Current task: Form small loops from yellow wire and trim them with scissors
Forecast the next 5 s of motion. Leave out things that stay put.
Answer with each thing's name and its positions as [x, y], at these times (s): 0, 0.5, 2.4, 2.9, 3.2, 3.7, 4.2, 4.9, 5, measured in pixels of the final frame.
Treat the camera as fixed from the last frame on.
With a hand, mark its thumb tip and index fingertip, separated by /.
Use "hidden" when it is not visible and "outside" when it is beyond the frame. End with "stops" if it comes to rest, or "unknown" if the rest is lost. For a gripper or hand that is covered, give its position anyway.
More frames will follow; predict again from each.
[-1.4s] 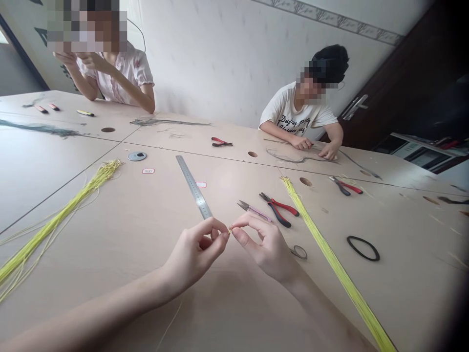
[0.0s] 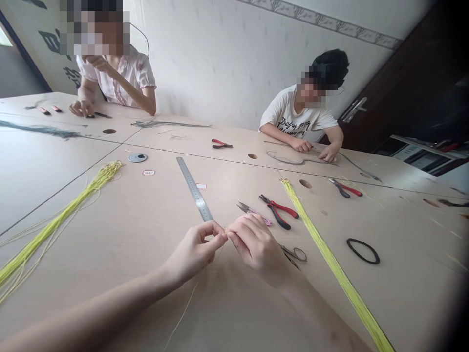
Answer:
steel ruler: [195, 191] [195, 191] hidden hidden hidden [334, 205] [307, 209] [270, 229] [274, 230]
yellow wire strand with small loop: [226, 232] [214, 217] [224, 236] [221, 235] [186, 196] [206, 214] [221, 228] [214, 231] [215, 234]
left hand: [229, 230]/[220, 246] [216, 214]/[212, 228] [227, 237]/[226, 248] [224, 233]/[220, 244] [187, 195]/[190, 206] [209, 215]/[206, 230] [220, 227]/[218, 242] [214, 231]/[214, 245] [213, 232]/[214, 247]
right hand: [233, 231]/[229, 241] [205, 255]/[199, 241] unknown

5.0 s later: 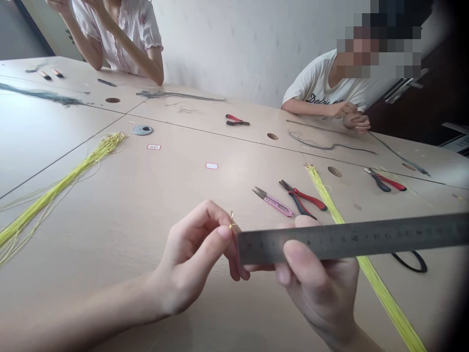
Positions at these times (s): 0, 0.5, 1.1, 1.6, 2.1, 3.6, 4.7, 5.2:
steel ruler: [370, 238] [361, 244] [348, 242] [346, 246] [344, 247] [344, 248] [349, 250] [352, 249]
yellow wire strand with small loop: [232, 224] [232, 224] [232, 224] [232, 228] [234, 232] [234, 234] stops
left hand: [229, 222]/[230, 243] [229, 222]/[230, 242] [230, 226]/[229, 246] [230, 230]/[230, 248] [233, 233]/[231, 252] [233, 233]/[230, 253] [231, 234]/[227, 256] [231, 236]/[226, 256]
right hand: [281, 237]/[283, 267] [301, 234]/[279, 249] [284, 234]/[251, 234] [288, 238]/[263, 233] [291, 243]/[277, 235] [288, 241]/[273, 240] [287, 244]/[265, 241] [290, 246]/[266, 249]

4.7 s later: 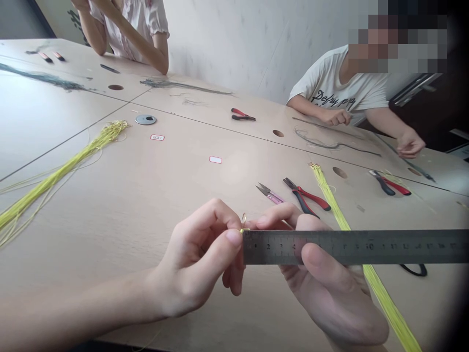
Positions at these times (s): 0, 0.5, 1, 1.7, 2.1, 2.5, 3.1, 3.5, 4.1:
steel ruler: [377, 247] [380, 247] [379, 247] [378, 248] [378, 248] [378, 249] [377, 249] [376, 250] [382, 231]
right hand: [301, 239]/[281, 235] [306, 242]/[280, 244] [304, 241]/[285, 240] [307, 243]/[288, 235] [304, 242]/[282, 237] [303, 241]/[278, 235] [308, 241]/[280, 235] [306, 239]/[278, 233] [313, 230]/[298, 255]

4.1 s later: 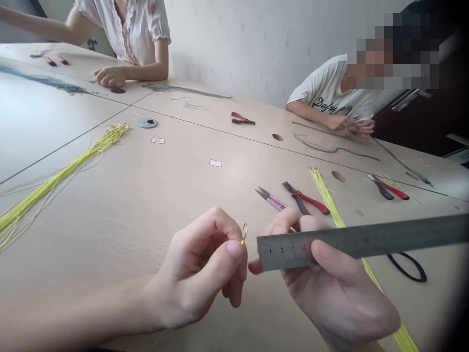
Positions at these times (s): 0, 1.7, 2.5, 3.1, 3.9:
steel ruler: [381, 239] [230, 206] stops
metal scissors: hidden hidden [257, 237] [253, 273] [252, 278]
yellow wire strand with small loop: [243, 240] [229, 215] [220, 201] [240, 223] [244, 229]
left hand: [241, 238]/[233, 260] [229, 216]/[225, 238] [222, 200]/[215, 228] [239, 222]/[232, 244] [242, 226]/[236, 247]

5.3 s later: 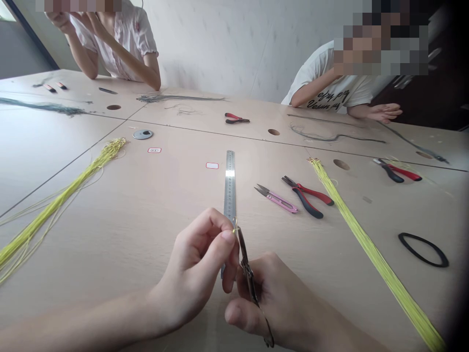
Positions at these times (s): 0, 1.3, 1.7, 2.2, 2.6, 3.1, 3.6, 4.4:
left hand: [232, 227]/[227, 248] [234, 226]/[228, 248] [234, 227]/[227, 249] [233, 227]/[228, 248] [231, 227]/[227, 251] [233, 228]/[228, 249] [233, 229]/[228, 251] [235, 234]/[242, 206]
right hand: [220, 320]/[225, 303] [218, 335]/[229, 309] [216, 335]/[237, 312] [215, 332]/[234, 312] [218, 330]/[228, 306] [218, 351]/[260, 314] [216, 335]/[256, 312] [213, 331]/[262, 313]

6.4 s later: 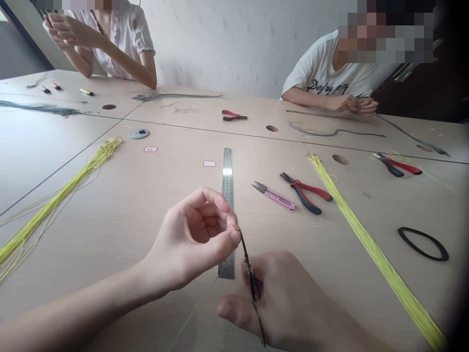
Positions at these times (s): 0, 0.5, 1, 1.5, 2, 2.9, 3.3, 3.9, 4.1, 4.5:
metal scissors: [251, 277] [254, 276] [253, 275] [254, 275] [255, 277] [256, 277] [256, 276] [254, 274] [253, 272] [268, 267]
yellow wire strand with small loop: [237, 228] [236, 228] [235, 227] [236, 227] [236, 228] [238, 228] [237, 228] [237, 227] [236, 227] [231, 220]
left hand: [243, 229]/[227, 218] [245, 231]/[225, 215] [243, 230]/[222, 213] [245, 230]/[223, 212] [246, 233]/[223, 212] [246, 234]/[224, 211] [246, 233]/[223, 212] [246, 234]/[223, 212] [246, 233]/[224, 211] [241, 234]/[218, 206]
right hand: [208, 311]/[261, 303] [209, 308]/[264, 301] [211, 296]/[266, 300] [212, 299]/[267, 301] [214, 303]/[267, 299] [212, 309]/[265, 304] [211, 313]/[262, 305] [210, 314]/[266, 302] [210, 316]/[267, 300] [222, 295]/[241, 286]

